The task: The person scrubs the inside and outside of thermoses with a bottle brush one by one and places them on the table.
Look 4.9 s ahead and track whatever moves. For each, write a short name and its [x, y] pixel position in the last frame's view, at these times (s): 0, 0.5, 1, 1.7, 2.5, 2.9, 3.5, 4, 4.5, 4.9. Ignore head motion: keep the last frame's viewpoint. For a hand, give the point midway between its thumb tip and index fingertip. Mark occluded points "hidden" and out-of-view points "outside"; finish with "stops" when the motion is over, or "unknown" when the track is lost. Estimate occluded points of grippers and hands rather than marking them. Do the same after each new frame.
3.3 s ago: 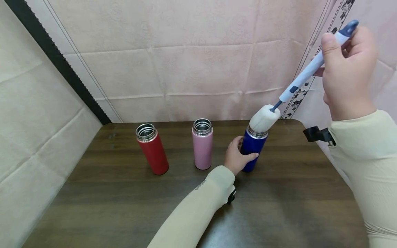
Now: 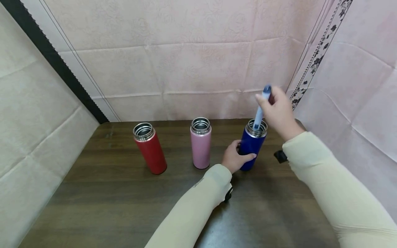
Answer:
blue thermos: [252, 146] [252, 146] [254, 146] [246, 149] [242, 157] [235, 161] [234, 163] [245, 156] [233, 157] [233, 163]
light blue bottle brush with white sponge head: [259, 120] [256, 121] [268, 119] [287, 113] [302, 113] [298, 114] [287, 122] [270, 128] [276, 125] [287, 122]
left hand: [248, 147] [249, 146] [254, 148] [244, 151] [235, 162] [230, 164] [228, 167] [239, 161] [230, 161] [228, 167]
right hand: [261, 95] [256, 107] [272, 98] [314, 79] [350, 66] [342, 71] [321, 82] [281, 106] [312, 89] [325, 82]

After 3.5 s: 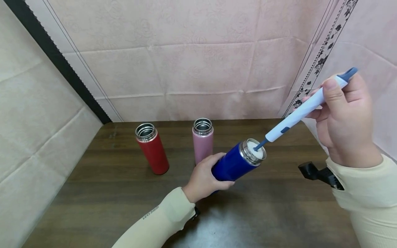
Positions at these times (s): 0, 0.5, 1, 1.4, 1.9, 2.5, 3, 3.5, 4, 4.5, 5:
blue thermos: [236, 164] [247, 157] [235, 158] [235, 164] [236, 160] [234, 160] [228, 167] [227, 164] [230, 161] [227, 169] [224, 168]
light blue bottle brush with white sponge head: [290, 123] [273, 129] [278, 127] [290, 124] [266, 133] [271, 131] [283, 128] [265, 134] [257, 135] [276, 131] [287, 127]
left hand: [230, 168] [241, 162] [232, 163] [230, 168] [229, 164] [228, 164] [223, 170] [223, 166] [226, 165] [221, 173] [217, 172]
right hand: [325, 84] [284, 108] [316, 90] [329, 83] [288, 104] [306, 95] [321, 91] [293, 103] [270, 113] [311, 92] [339, 83]

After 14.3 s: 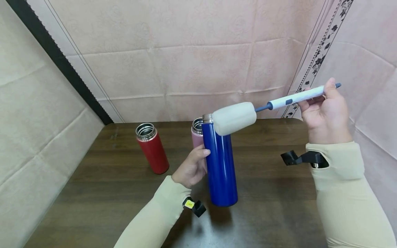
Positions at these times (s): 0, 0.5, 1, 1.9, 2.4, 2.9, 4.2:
blue thermos: [220, 161] [215, 152] [208, 143] [219, 158] [202, 141] [213, 153] [209, 150]
light blue bottle brush with white sponge head: hidden [273, 121] [272, 117] [271, 110] [270, 109] [269, 107] [269, 123]
left hand: [213, 145] [209, 137] [200, 130] [210, 138] [193, 127] [203, 134] [200, 134]

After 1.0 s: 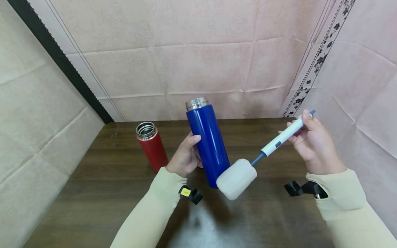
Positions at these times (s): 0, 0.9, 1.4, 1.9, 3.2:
blue thermos: [208, 142] [219, 158] [202, 141] [213, 152] [210, 150]
light blue bottle brush with white sponge head: [273, 116] [272, 109] [271, 108] [271, 107] [270, 122]
left hand: [200, 129] [210, 137] [194, 126] [203, 133] [201, 134]

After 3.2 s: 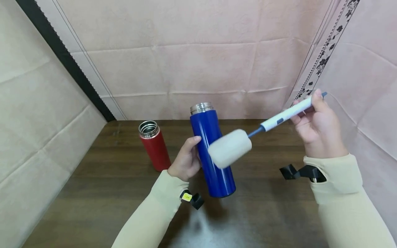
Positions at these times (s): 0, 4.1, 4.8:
blue thermos: [212, 149] [232, 140] [239, 144]
light blue bottle brush with white sponge head: [272, 123] [306, 141] [310, 136]
left hand: [203, 133] [230, 136] [237, 140]
right hand: [314, 93] [353, 117] [352, 117]

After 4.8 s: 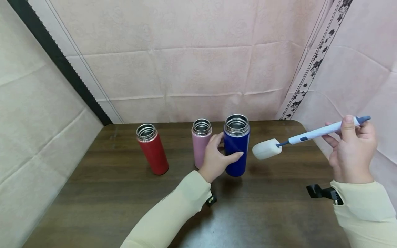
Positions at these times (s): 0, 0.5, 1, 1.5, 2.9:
blue thermos: [236, 146] [243, 145] [243, 144] [244, 144] [245, 141]
light blue bottle brush with white sponge head: [306, 137] [310, 141] [310, 144] [311, 147] [312, 154]
left hand: [235, 142] [241, 141] [240, 141] [241, 141] [242, 137]
right hand: [345, 118] [351, 128] [350, 136] [349, 140] [346, 150]

